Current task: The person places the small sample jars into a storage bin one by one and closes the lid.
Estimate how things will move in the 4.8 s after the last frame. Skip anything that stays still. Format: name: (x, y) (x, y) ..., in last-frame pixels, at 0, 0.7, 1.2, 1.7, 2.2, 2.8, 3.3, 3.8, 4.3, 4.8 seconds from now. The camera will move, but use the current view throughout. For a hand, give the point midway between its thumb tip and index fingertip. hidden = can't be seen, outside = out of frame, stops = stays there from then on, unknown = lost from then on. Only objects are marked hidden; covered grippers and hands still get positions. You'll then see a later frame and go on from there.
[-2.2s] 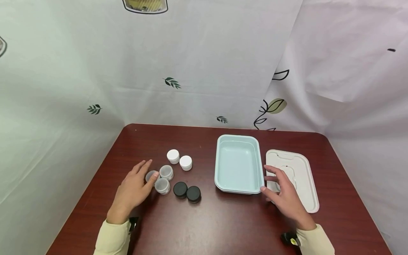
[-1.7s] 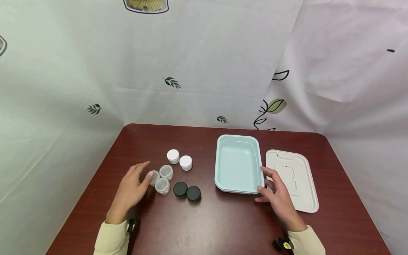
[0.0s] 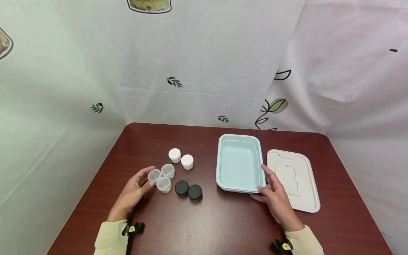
small clear plastic jar: (155, 177) (153, 176) (155, 161) (204, 151) (231, 146) (244, 150) (248, 151) stops
left hand: (150, 177) (148, 175) (150, 161) (200, 150) (229, 145) (242, 150) (246, 151) (246, 151) (238, 137) (193, 136)

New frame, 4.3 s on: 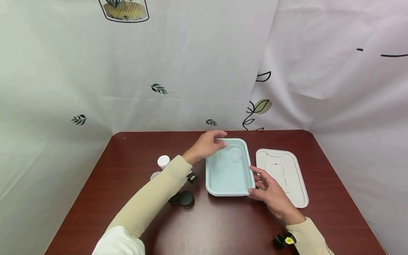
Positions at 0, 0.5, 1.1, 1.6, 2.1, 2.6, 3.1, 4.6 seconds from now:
small clear plastic jar: (154, 193) (154, 193) (154, 193) (154, 193) (155, 193) (155, 194) (151, 194) (222, 156)
left hand: (225, 140) (179, 141) (142, 175) (144, 196) (147, 196) (149, 195) (144, 194) (219, 156)

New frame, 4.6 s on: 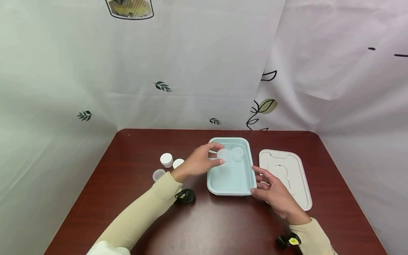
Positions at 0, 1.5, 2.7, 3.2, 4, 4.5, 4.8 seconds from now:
small clear plastic jar: (224, 156) (240, 164) stops
left hand: (222, 156) (237, 164) (214, 149) (164, 154) (154, 176) (155, 177) (149, 174)

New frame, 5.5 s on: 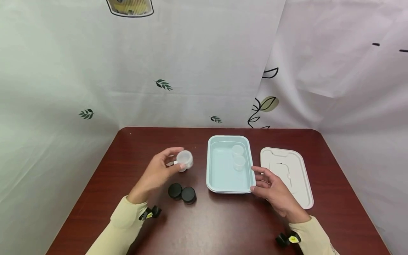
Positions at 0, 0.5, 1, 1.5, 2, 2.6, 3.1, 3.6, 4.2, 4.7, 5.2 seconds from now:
small clear plastic jar: (184, 159) (222, 161) (240, 171) stops
left hand: (181, 159) (220, 162) (238, 173) (240, 176) (239, 173) (235, 167) (208, 159) (177, 161) (169, 181) (171, 188) (171, 191)

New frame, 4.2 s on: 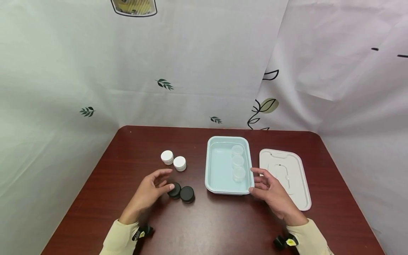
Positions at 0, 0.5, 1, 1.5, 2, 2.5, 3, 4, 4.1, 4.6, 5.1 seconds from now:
small black jar: (174, 190) (173, 190) (173, 190) (170, 187) (175, 174) (204, 168) (227, 173) (237, 181) stops
left hand: (168, 180) (171, 187) (171, 190) (167, 185) (171, 174) (201, 167) (226, 175) (237, 185) (238, 185) (238, 187) (235, 179)

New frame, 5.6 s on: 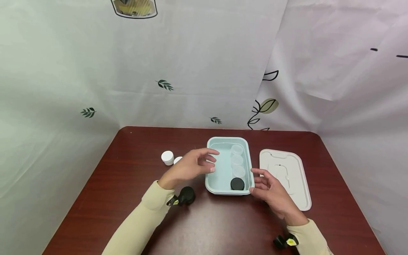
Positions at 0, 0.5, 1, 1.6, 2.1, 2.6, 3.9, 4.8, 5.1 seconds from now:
small black jar: (187, 195) (187, 195) (187, 195) (187, 196) (186, 193) (190, 173) (228, 146) stops
left hand: (215, 164) (192, 171) (182, 188) (185, 197) (183, 194) (187, 174) (226, 145) (225, 147) (225, 148)

